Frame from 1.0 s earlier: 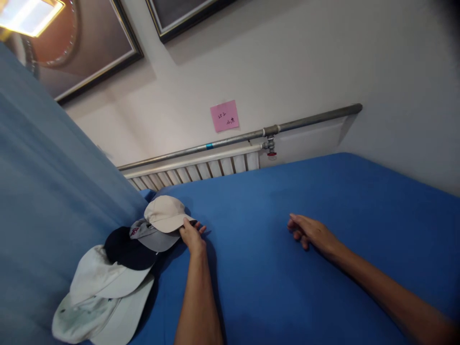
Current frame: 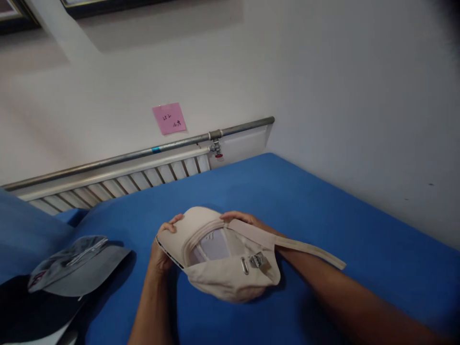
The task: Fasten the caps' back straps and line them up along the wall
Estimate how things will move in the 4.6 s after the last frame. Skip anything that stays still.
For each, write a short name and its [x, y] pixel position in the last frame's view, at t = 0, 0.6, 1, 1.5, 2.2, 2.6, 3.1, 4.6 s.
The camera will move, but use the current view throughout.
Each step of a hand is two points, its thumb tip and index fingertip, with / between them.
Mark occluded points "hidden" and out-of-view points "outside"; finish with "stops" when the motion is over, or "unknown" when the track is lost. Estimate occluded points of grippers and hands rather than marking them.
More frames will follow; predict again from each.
beige baseball cap: [223, 257] [218, 236] [216, 226] [206, 225] [201, 242] [203, 242] [206, 242] [210, 246]
left hand: [175, 231]/[172, 233] [186, 225]/[189, 214] [212, 254]/[212, 250] [185, 229]/[187, 230] [192, 243]/[194, 244] [193, 243]/[194, 240] [197, 243]/[198, 242] [208, 248]/[207, 244]
right hand: [232, 229]/[221, 217] [237, 219]/[235, 218] [237, 214]/[235, 213] [224, 250]/[216, 249] [207, 231]/[204, 237] [208, 242]/[208, 246] [210, 244]/[212, 248] [212, 249]/[213, 241]

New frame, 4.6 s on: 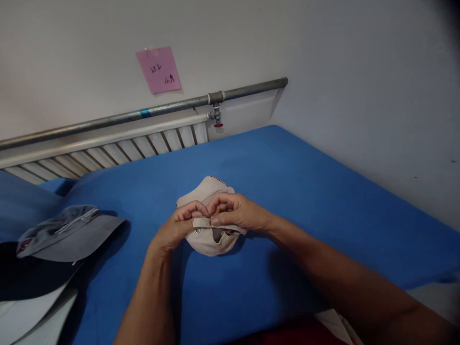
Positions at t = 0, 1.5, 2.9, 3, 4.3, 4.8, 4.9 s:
left hand: [207, 220]/[205, 216] [208, 223]/[207, 217] [214, 231]/[207, 238] [215, 233]/[208, 240] [214, 229]/[223, 228] [217, 225]/[218, 224] [215, 225]/[217, 217]
right hand: [212, 221]/[212, 213] [218, 228]/[215, 215] [212, 235]/[229, 232] [213, 235]/[230, 232] [218, 231]/[220, 233] [224, 227]/[223, 228] [223, 225]/[222, 227]

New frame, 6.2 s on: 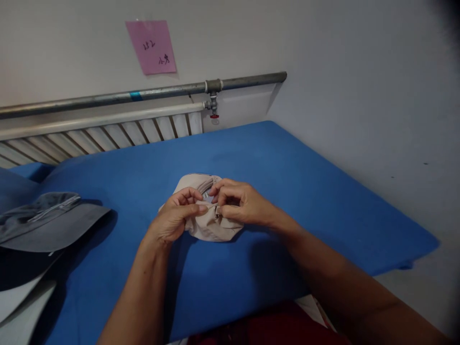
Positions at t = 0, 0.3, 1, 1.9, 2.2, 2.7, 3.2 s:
left hand: [208, 207]/[200, 200] [210, 208]/[201, 200] [206, 206]/[197, 199] [203, 204]/[195, 200] [202, 205]/[200, 205] [208, 213]/[209, 217] [206, 221]/[206, 226]
right hand: [220, 210]/[224, 213] [223, 211]/[227, 212] [217, 209]/[217, 206] [221, 207]/[216, 194] [227, 211]/[224, 202] [226, 203]/[226, 197] [233, 209]/[229, 198]

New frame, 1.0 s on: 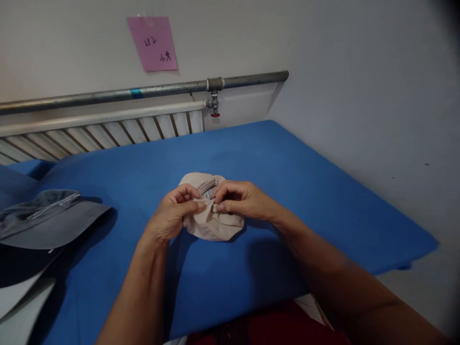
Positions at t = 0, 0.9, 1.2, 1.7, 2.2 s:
left hand: [207, 205]/[198, 198] [204, 203]/[196, 198] [203, 204]/[201, 204] [208, 212]/[209, 216] [207, 220]/[207, 225]
right hand: [218, 208]/[218, 205] [222, 207]/[217, 193] [228, 210]/[226, 201] [227, 202]/[227, 196] [234, 209]/[230, 197]

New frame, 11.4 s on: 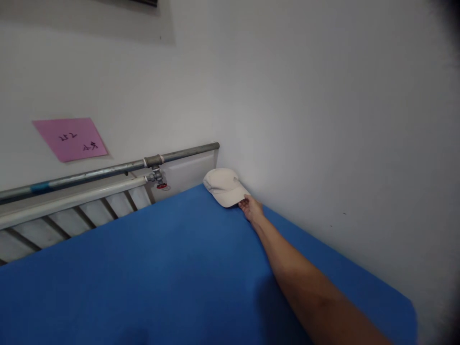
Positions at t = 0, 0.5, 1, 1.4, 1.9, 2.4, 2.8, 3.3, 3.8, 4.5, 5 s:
gray baseball cap: hidden hidden hidden hidden hidden [113, 327] outside outside outside outside outside

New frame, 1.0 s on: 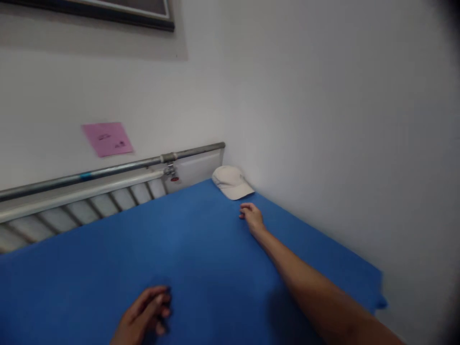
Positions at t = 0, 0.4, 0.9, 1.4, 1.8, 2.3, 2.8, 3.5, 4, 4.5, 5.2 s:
gray baseball cap: hidden outside outside [156, 260] [154, 296] [144, 303] [155, 310] [152, 302] [143, 316] outside [136, 342]
left hand: [167, 288]/[170, 286] [45, 335]/[45, 342] outside [125, 314]/[128, 304] [98, 326]/[102, 333] [99, 299]/[94, 298] [148, 331]/[147, 308] [145, 321]/[144, 309] [128, 343]/[126, 339] [116, 343]/[125, 334] outside/[126, 333]
right hand: [243, 207]/[242, 205] [201, 248]/[199, 246] [201, 248]/[198, 250] [202, 248]/[201, 248] [211, 242]/[203, 231] [208, 265]/[201, 272] [205, 280]/[205, 283] [195, 315]/[190, 312] [213, 294]/[195, 285] [171, 327]/[166, 338] [147, 306]/[142, 316]

